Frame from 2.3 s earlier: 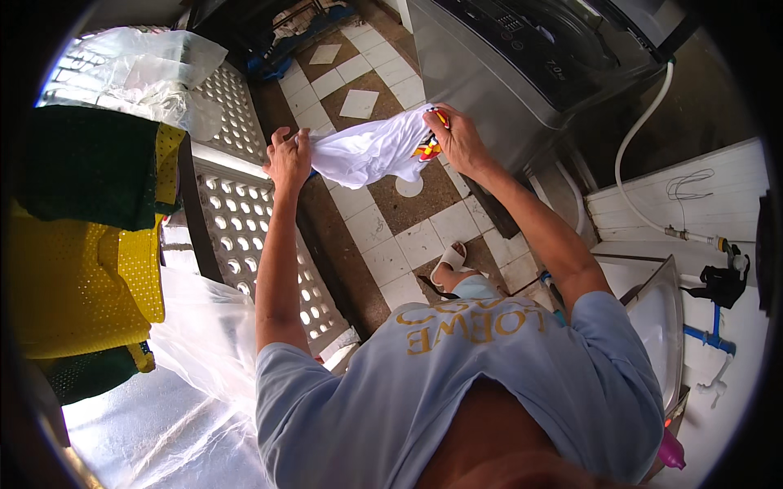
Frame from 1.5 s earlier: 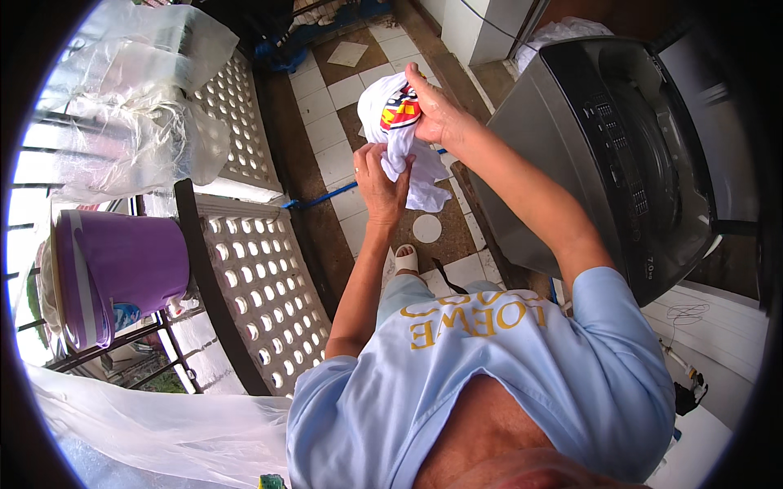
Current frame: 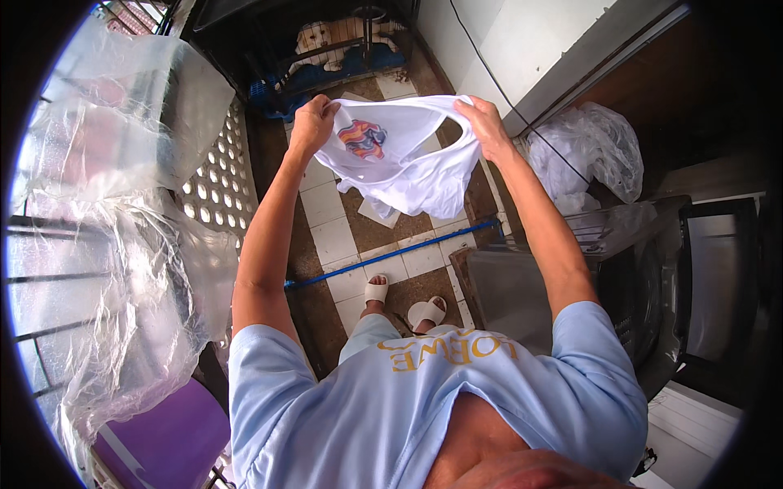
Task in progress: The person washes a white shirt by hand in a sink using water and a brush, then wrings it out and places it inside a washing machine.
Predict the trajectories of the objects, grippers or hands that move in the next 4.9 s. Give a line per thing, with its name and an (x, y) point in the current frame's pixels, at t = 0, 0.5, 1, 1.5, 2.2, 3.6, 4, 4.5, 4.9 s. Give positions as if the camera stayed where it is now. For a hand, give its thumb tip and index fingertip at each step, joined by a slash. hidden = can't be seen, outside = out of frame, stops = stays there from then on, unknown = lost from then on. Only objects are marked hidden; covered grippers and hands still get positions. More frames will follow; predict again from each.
white tank top with logo: (401, 155) (409, 120) (452, 130) (468, 146) (460, 161) (675, 317) (634, 333) (634, 333) hidden
left hand: (341, 101)/(335, 102) (346, 95)/(338, 100) (478, 255)/(468, 199) (505, 260)/(497, 199) (483, 272)/(470, 224) (716, 324)/(737, 312) (621, 381)/(639, 370) (626, 381)/(636, 359) (629, 352)/(633, 331)
right hand: (458, 96)/(454, 96) (490, 36)/(482, 47) outside/(483, 18) outside/(497, 15) (513, 22)/(522, 55) (699, 350)/(723, 354) (609, 454)/(617, 447) outside outside

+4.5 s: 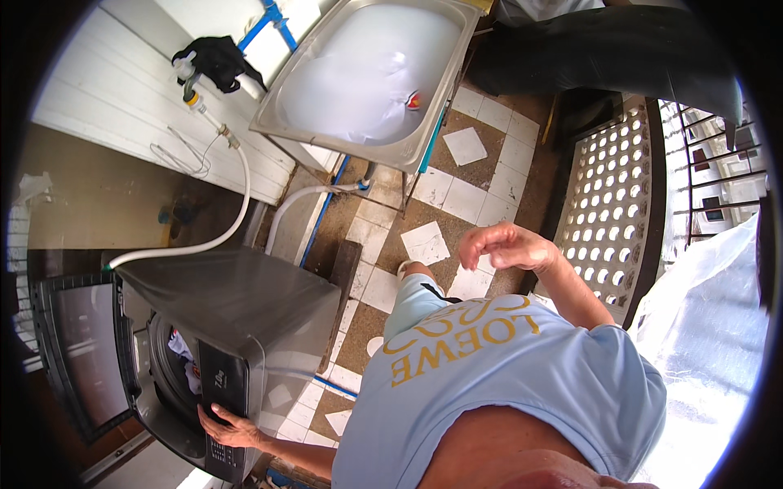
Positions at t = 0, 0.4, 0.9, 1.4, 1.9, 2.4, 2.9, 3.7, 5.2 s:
left hand: (211, 407)/(197, 406) (208, 420)/(201, 422) (285, 185)/(274, 184) outside outside outside (400, 59)/(386, 58) (423, 82)/(419, 85) (357, 127)/(361, 133)
right hand: (497, 269)/(474, 270) (560, 152)/(534, 160) (411, 43)/(411, 52) (402, 51)/(400, 56) (398, 50)/(394, 53) (386, 55)/(383, 57) (332, 66)/(321, 63) (338, 33)/(336, 36) (336, 29)/(339, 29)

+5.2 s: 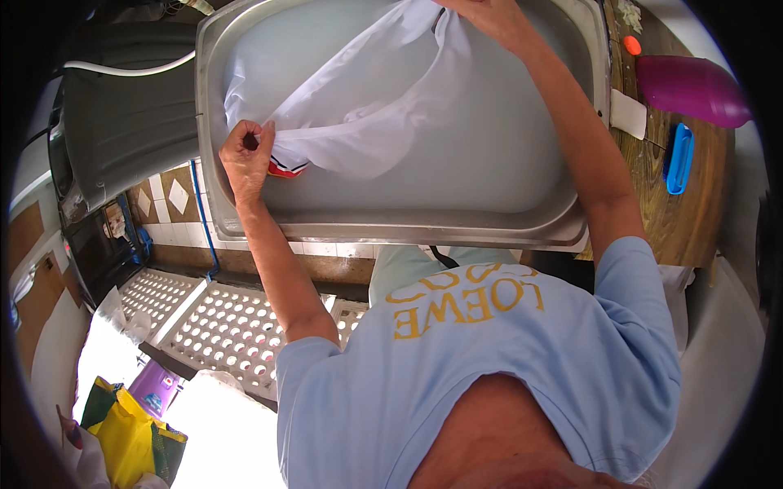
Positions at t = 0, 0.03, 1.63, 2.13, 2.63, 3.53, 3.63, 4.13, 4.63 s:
white tank top with logo: (355, 110) (354, 109) (368, 125) (360, 108) (365, 102) (300, 100) (302, 94) (315, 87) (298, 88)
left hand: (272, 126)/(261, 140) (270, 127)/(259, 139) (311, 166)/(307, 163) (274, 73)/(268, 68) (316, 70)/(323, 74) (182, 7)/(197, 4) (180, 8)/(194, 6) outside/(209, 0) outside
right hand: outside outside (544, 57)/(545, 51) (464, 29)/(473, 11) (462, 58)/(463, 48) (438, 52)/(442, 55) (450, 42)/(451, 44) (483, 31)/(481, 31) (457, 39)/(471, 29)

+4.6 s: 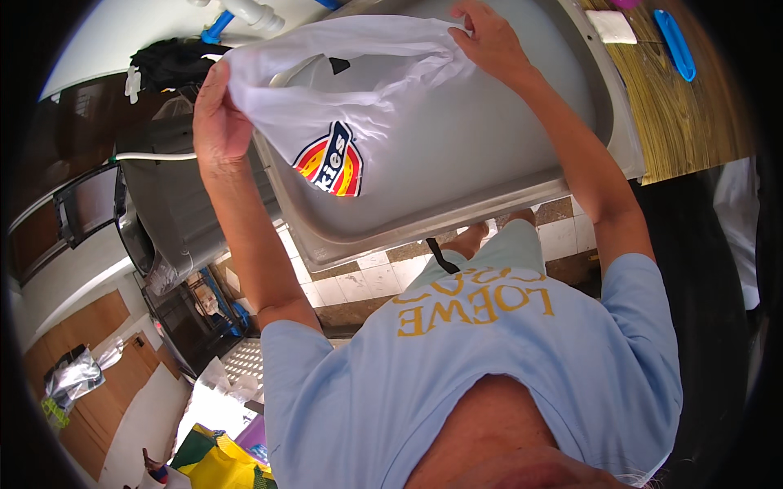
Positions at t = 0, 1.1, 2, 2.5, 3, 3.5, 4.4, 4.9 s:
white tank top with logo: (340, 112) (365, 126) (439, 123) (459, 108) (464, 88) (470, 68) (439, 72) (447, 62)
left hand: (223, 65)/(237, 56) (422, 120)/(428, 108) (392, 133)/(388, 132) (361, 123)/(354, 113) (330, 136)/(329, 119) (396, 111)/(388, 105) (351, 138)/(334, 157) (340, 127)/(329, 106)
right hand: (446, 33)/(453, 21) (476, 7)/outside (479, 33)/(463, 37) (540, 4)/outside outside outside outside (653, 38)/outside

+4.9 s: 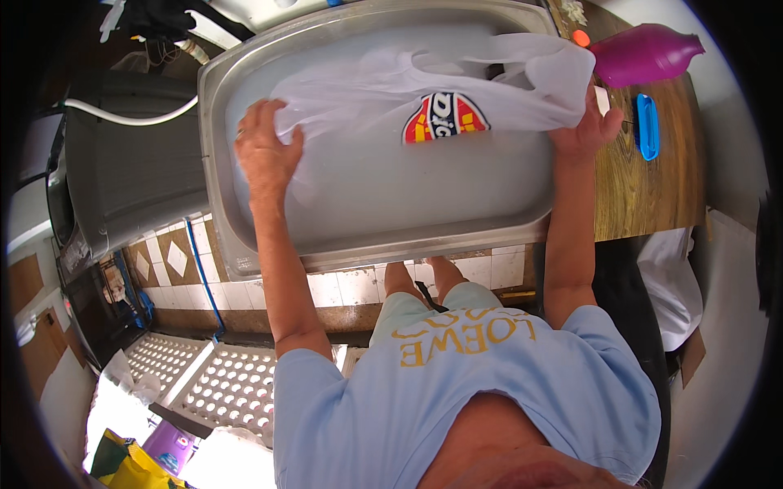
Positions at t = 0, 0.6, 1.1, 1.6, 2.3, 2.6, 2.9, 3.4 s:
white tank top with logo: (428, 95) (498, 92) (436, 157) (458, 152) (569, 79) (593, 99) (630, 27) hidden
left hand: (294, 132)/(289, 107) (349, 109)/(326, 96) (404, 237)/(397, 216) (560, 36)/(542, 88) unknown
right hand: (633, 123)/(574, 52) (683, 183)/(634, 82) (633, 206)/(594, 150) (683, 161)/(588, 62) unknown

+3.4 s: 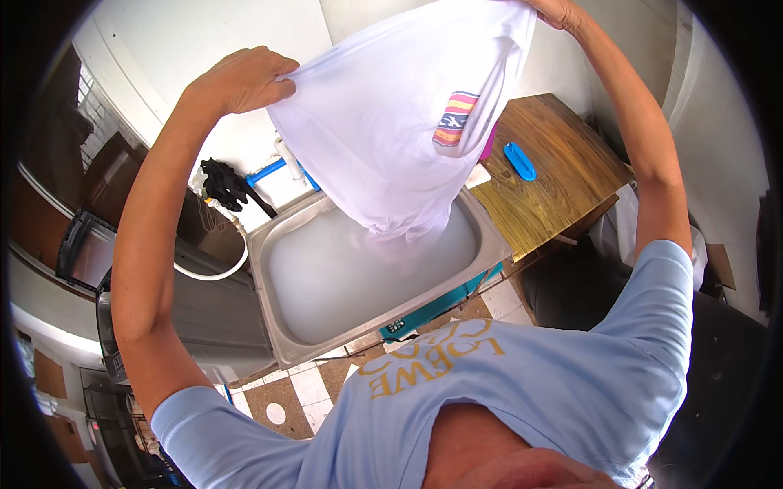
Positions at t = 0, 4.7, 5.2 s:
white tank top with logo: (404, 122) (423, 157) (379, 234)
left hand: (284, 78)/(285, 67) (320, 220)/(332, 214) (307, 209)/(319, 209)

